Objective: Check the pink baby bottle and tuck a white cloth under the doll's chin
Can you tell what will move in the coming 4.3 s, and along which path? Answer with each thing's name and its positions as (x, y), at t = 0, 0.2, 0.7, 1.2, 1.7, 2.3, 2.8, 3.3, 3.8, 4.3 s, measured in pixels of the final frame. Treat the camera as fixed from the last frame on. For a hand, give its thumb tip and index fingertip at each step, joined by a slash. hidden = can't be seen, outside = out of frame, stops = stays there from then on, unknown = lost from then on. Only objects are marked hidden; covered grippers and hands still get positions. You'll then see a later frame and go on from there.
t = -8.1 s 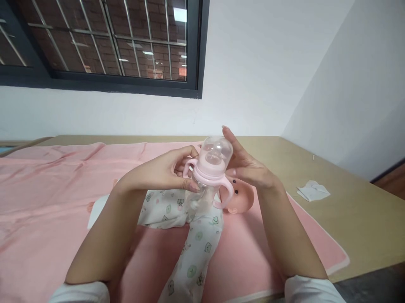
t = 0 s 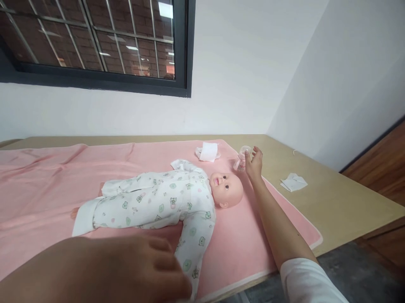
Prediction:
pink baby bottle with handles: (241, 162) (238, 161) (232, 147) (191, 154) (187, 159) (184, 164) (184, 166) (184, 161) (159, 144) (146, 156)
clear bottle cap: (247, 153) (245, 150) (246, 139) (213, 145) (205, 146) (200, 153) (201, 156) (210, 146) (235, 158) (236, 165)
right hand: (248, 152)/(255, 146) (238, 152)/(251, 143) (235, 141)/(246, 130) (197, 163)/(209, 131) (197, 151)/(200, 131) (188, 160)/(189, 138) (189, 165)/(189, 142) (199, 151)/(204, 131) (232, 160)/(235, 150) (231, 165)/(237, 158)

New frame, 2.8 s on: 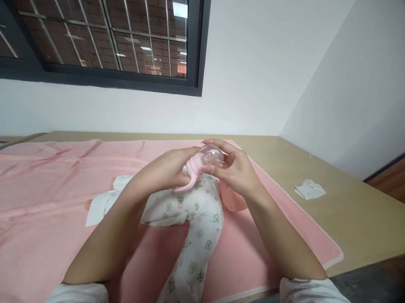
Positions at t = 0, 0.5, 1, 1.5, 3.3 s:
pink baby bottle with handles: (194, 166) (193, 161) (169, 143) (155, 153) (152, 155)
clear bottle cap: (212, 157) (222, 146) (244, 160) (245, 167) (246, 163)
left hand: (187, 177)/(201, 165) (192, 173)/(203, 152) (178, 153)/(171, 142) (163, 160)/(157, 148) (152, 160)/(139, 140)
right hand: (200, 166)/(200, 142) (211, 152)/(216, 131) (241, 162)/(245, 152) (240, 167)/(247, 160) (245, 159)/(245, 157)

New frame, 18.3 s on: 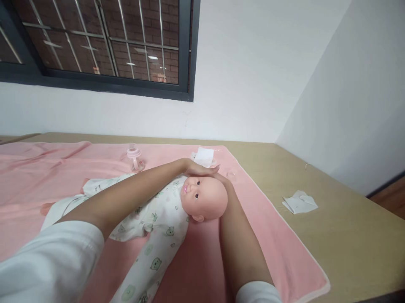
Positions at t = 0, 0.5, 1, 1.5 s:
small white cloth: (204, 157) (204, 157) (204, 157) (209, 167)
right hand: (206, 188)/(196, 194) (212, 166)/(210, 166) (210, 165)/(207, 165) (212, 159)/(215, 158)

